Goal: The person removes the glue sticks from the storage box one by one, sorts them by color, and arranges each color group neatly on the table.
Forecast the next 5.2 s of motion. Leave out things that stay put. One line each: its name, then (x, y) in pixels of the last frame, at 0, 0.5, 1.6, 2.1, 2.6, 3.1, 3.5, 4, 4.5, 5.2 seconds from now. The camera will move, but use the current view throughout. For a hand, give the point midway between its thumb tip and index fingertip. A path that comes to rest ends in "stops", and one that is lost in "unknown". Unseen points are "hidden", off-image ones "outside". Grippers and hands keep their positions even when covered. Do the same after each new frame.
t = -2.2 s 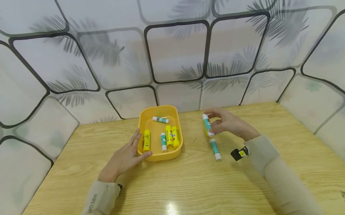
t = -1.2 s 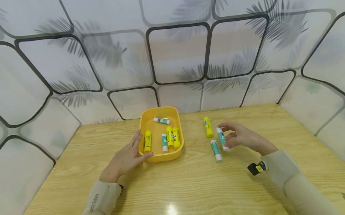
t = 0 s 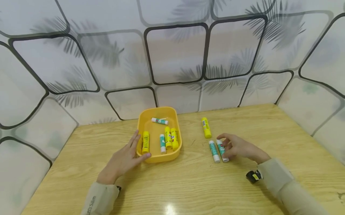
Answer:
right hand: (219, 147) (218, 146) (219, 143) (219, 127) (199, 108) (176, 105) (165, 108) (154, 114) (149, 119) (145, 126)

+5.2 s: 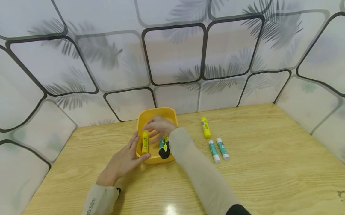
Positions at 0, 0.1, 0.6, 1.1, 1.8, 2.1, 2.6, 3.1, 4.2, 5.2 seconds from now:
yellow glue stick: (145, 142) (145, 142) (145, 142) (143, 142) (143, 137) (148, 131) (157, 124) (163, 121) (176, 119) (192, 120)
right hand: (144, 127) (144, 127) (144, 130) (143, 132) (142, 133) (145, 127) (155, 119) (162, 117) (175, 113) (191, 114)

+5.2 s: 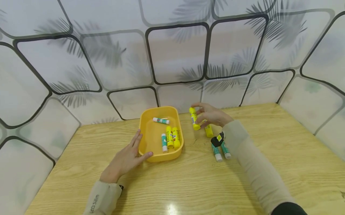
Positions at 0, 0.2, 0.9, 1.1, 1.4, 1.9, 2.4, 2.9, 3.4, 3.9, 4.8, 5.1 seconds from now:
yellow glue stick: (195, 119) (198, 118) (210, 117) (213, 119) (216, 122) (216, 124) stops
right hand: (194, 114) (197, 113) (209, 114) (212, 115) (215, 118) (215, 121) (213, 122) (211, 123) (211, 119) (211, 108) (180, 104) (171, 105)

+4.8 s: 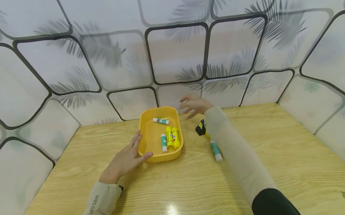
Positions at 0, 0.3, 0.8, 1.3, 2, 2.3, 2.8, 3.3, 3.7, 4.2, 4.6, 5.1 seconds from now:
teal and white glue stick: (161, 121) (161, 121) (161, 121) (161, 121) (161, 121) (161, 123) (160, 128) (159, 120) (162, 120) (165, 117) (169, 118) (176, 116)
right hand: (179, 104) (170, 105) (156, 107) (153, 111) (155, 116) (156, 122) (160, 127) (156, 118) (158, 114) (162, 113) (166, 113) (173, 110)

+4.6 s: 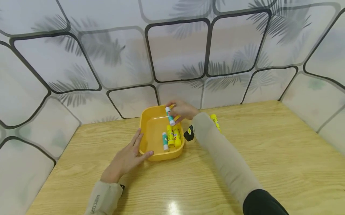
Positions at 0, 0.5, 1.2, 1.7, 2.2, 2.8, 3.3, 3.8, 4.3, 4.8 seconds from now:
teal and white glue stick: (170, 116) (177, 114) (185, 115) (192, 117) (198, 118) (208, 123) (219, 128) (228, 134) (234, 140) (234, 145)
right hand: (167, 111) (173, 108) (182, 109) (188, 110) (195, 113) (203, 117) (214, 120) (223, 126) (229, 132) (229, 138)

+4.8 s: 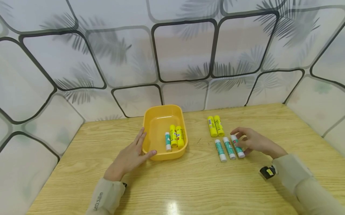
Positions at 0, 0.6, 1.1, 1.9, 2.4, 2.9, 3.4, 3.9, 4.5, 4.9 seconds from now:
right hand: (233, 139) (231, 141) (230, 140) (229, 140) (230, 128) (210, 115) (186, 115) (173, 118) (166, 124) (163, 126)

